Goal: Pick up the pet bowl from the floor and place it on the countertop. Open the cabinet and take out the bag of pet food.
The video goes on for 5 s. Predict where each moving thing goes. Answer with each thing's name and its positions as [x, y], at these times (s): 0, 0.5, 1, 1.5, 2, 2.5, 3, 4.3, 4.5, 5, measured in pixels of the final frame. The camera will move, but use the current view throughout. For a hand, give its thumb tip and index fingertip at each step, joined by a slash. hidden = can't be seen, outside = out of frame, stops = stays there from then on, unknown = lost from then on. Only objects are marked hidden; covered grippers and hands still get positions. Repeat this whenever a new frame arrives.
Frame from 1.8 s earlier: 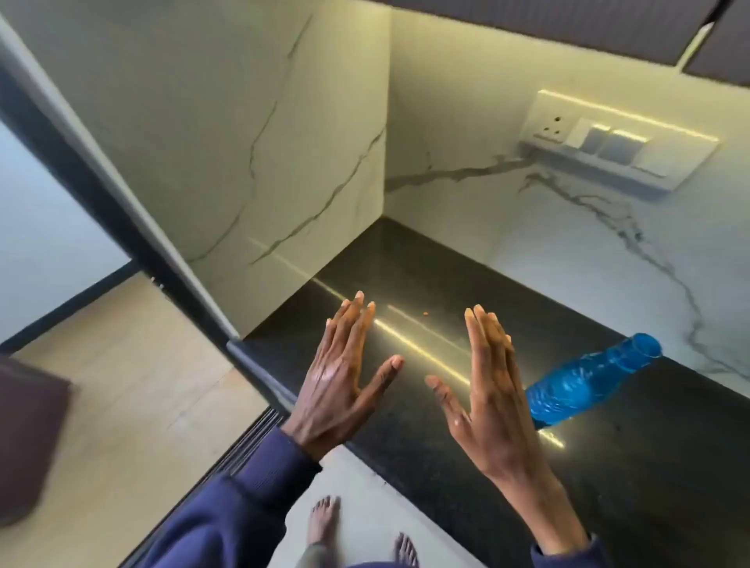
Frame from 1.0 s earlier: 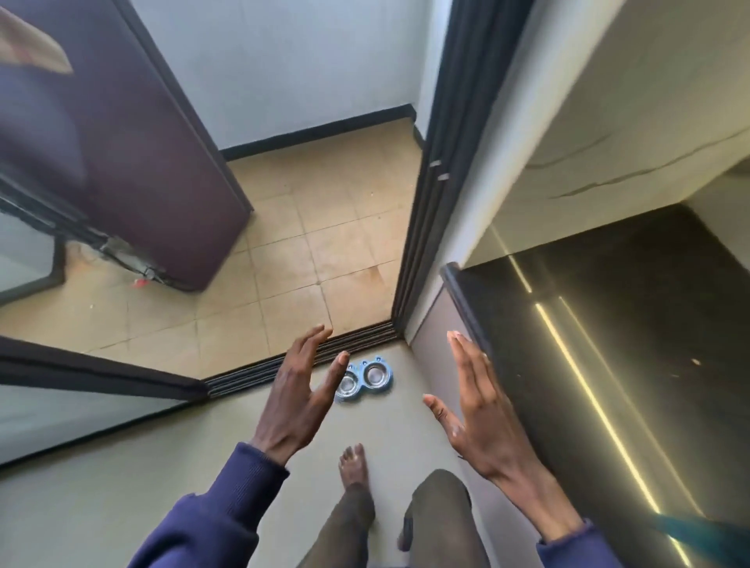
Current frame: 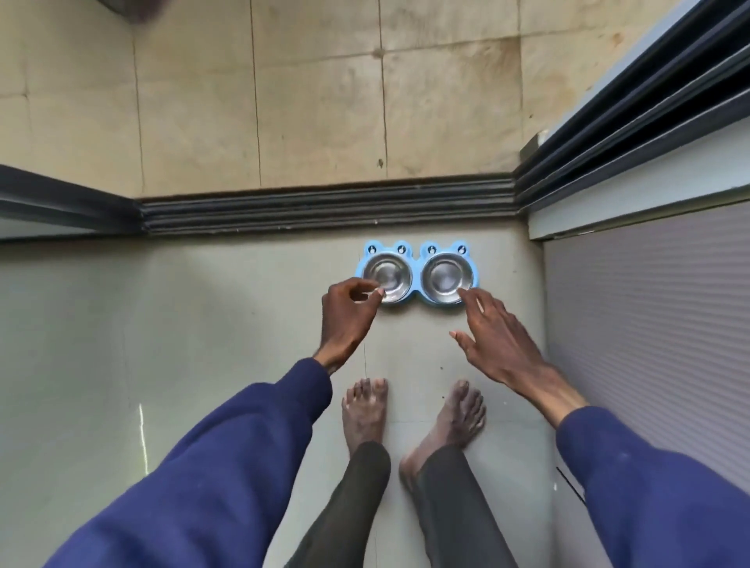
small steel pet bowl: [388, 278] [386, 278] [366, 293] [32, 334] hidden hidden hidden hidden hidden hidden
small steel pet bowl: [446, 278] [443, 279] [457, 294] hidden hidden hidden hidden hidden hidden hidden
left hand: [382, 291]/[380, 290] [374, 284]/[355, 285] [350, 312]/[343, 306] outside unknown
right hand: [453, 333]/[464, 291] [454, 290]/[471, 269] [486, 297]/[486, 288] unknown

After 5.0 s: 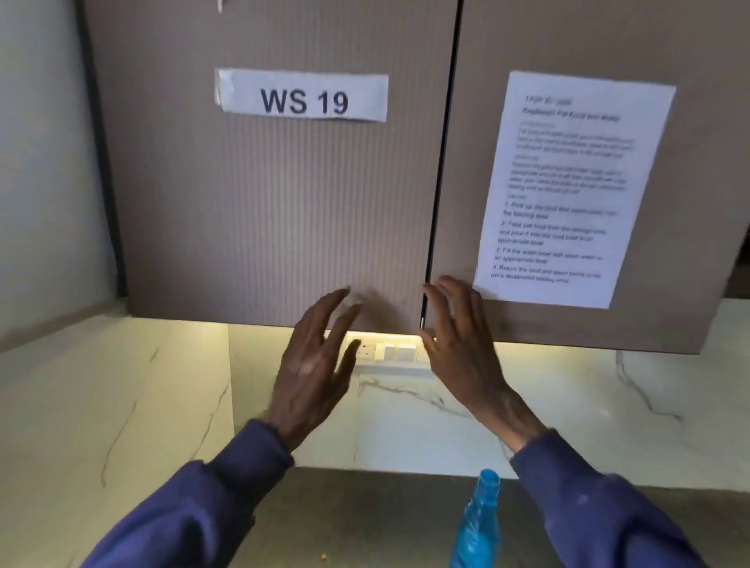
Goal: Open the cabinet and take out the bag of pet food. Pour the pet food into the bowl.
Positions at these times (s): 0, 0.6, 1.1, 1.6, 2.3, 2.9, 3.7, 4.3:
brown cabinet door with instruction sheet: [586, 176] [637, 96] outside outside outside outside hidden hidden
red and black pet food bag: hidden hidden [524, 238] [524, 238] [529, 239] [524, 336] outside outside
left hand: [358, 346]/[352, 305] [354, 337]/[374, 286] [371, 317]/[386, 268] [365, 317]/[402, 257] [375, 316]/[403, 259] [397, 311]/[433, 309] outside outside
right hand: [428, 327]/[429, 288] [440, 326]/[406, 279] [517, 405]/[551, 433] [575, 385]/[636, 293] [511, 254]/[560, 236] [523, 380]/[539, 339] outside outside

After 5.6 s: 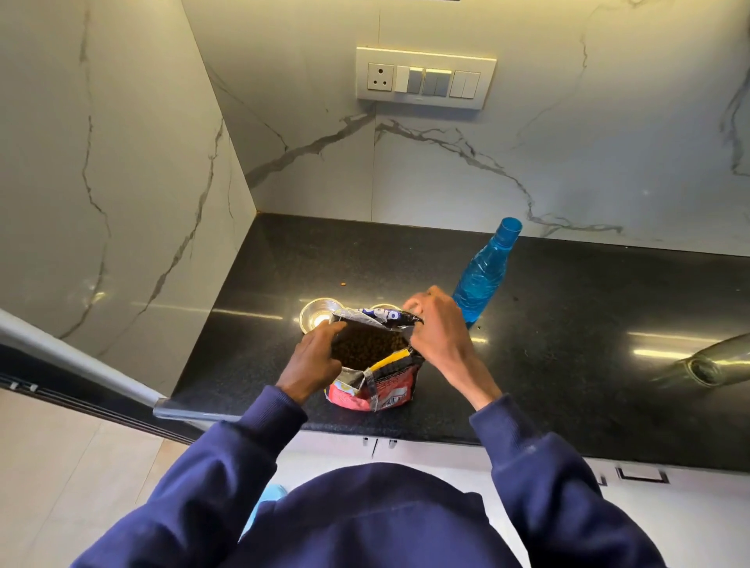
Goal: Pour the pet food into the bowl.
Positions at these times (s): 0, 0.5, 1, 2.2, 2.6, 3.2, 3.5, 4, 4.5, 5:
red and black pet food bag: [373, 361] [370, 354] [367, 355] [369, 345] [382, 344] [383, 338] [380, 335] [382, 333] [385, 344] [382, 350]
left hand: [330, 359]/[343, 324] [342, 358]/[354, 317] [355, 328]/[360, 304] [356, 290]/[358, 310] [356, 292]/[359, 302] [347, 336]/[342, 346] [349, 330]/[348, 335] [336, 345]/[340, 333] [334, 352]/[353, 348] [347, 338]/[357, 340]
right hand: [421, 324]/[406, 305] [398, 364]/[378, 313] [389, 334]/[407, 295] [409, 304]/[407, 307] [409, 300]/[402, 317] [414, 349]/[413, 329] [403, 351]/[403, 331] [418, 336]/[413, 330] [438, 330]/[424, 325] [405, 330]/[415, 302]

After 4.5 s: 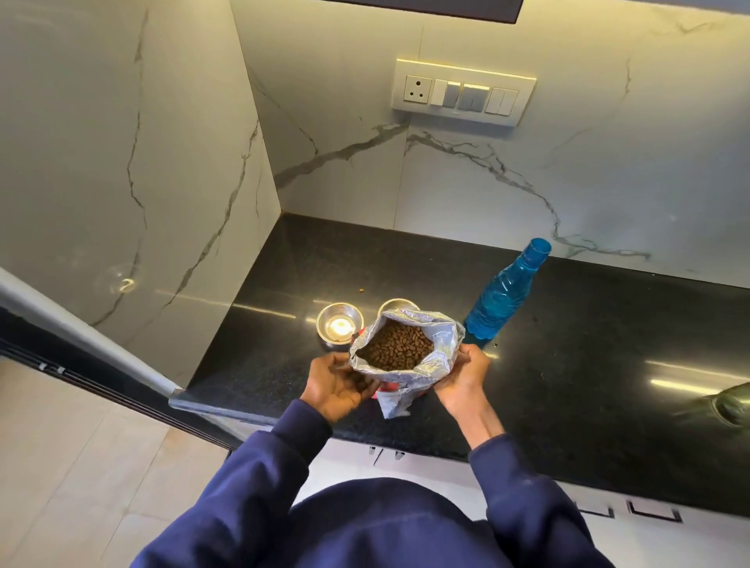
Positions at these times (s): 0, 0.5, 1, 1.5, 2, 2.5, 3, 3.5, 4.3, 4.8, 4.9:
red and black pet food bag: [404, 357] [401, 362] [396, 362] [403, 361] [400, 367] [392, 357] [392, 353] [394, 344] [391, 341] stops
left hand: [352, 360]/[370, 357] [366, 347]/[375, 349] [356, 341]/[364, 323] [361, 342]/[374, 323] [341, 328]/[351, 321] [341, 351]/[344, 325] [381, 366]/[382, 330] [378, 346]/[384, 338] [367, 340]/[379, 340] stops
right hand: [457, 347]/[444, 340] [424, 343]/[436, 316] [453, 353]/[430, 319] [438, 387]/[432, 329] [438, 359]/[437, 342] [427, 331]/[425, 326] [401, 310]/[408, 306] [385, 292]/[392, 282] [373, 281]/[381, 276] stops

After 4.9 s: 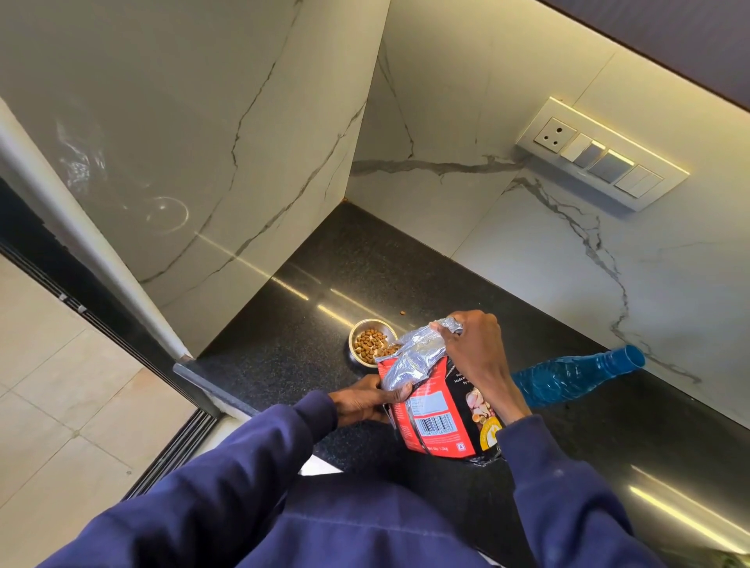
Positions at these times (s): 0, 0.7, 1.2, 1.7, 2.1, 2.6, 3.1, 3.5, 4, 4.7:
red and black pet food bag: [437, 395] [433, 392] [433, 388] [436, 387] [436, 387] [436, 397] [438, 408] [450, 427] [461, 426] [449, 424]
left hand: [416, 393]/[416, 388] [412, 388]/[412, 388] [411, 384]/[412, 383] [414, 383]/[416, 379] [413, 383]/[415, 380] [417, 391]/[416, 383] [428, 409]/[428, 372] [424, 408]/[416, 393] [430, 376]/[419, 379] [395, 374]/[410, 376]
right hand: [434, 324]/[445, 317] [429, 324]/[439, 322] [428, 317]/[437, 313] [434, 315]/[444, 308] [433, 316]/[444, 308] [441, 323]/[449, 327] [473, 358]/[474, 363] [501, 418]/[499, 404] [506, 427]/[505, 420] [509, 419]/[516, 416]

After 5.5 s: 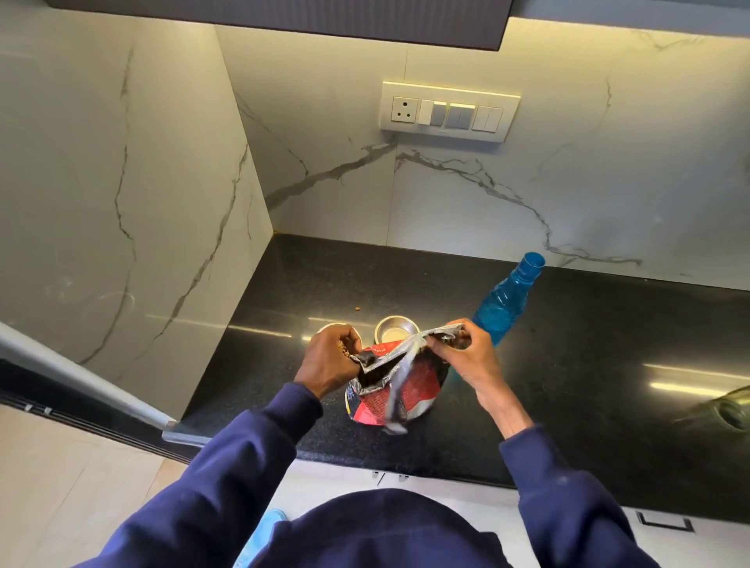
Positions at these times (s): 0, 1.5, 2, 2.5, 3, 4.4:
left hand: [360, 361]/[356, 358] [384, 344]/[385, 344] [388, 368]/[381, 370] [382, 352]/[372, 361] [363, 343]/[363, 334] [370, 361]/[357, 343]
right hand: [423, 341]/[439, 336] [430, 340]/[428, 332] [429, 382]/[446, 387] [432, 356]/[443, 334] [442, 363]/[437, 350] [418, 362]/[430, 371]

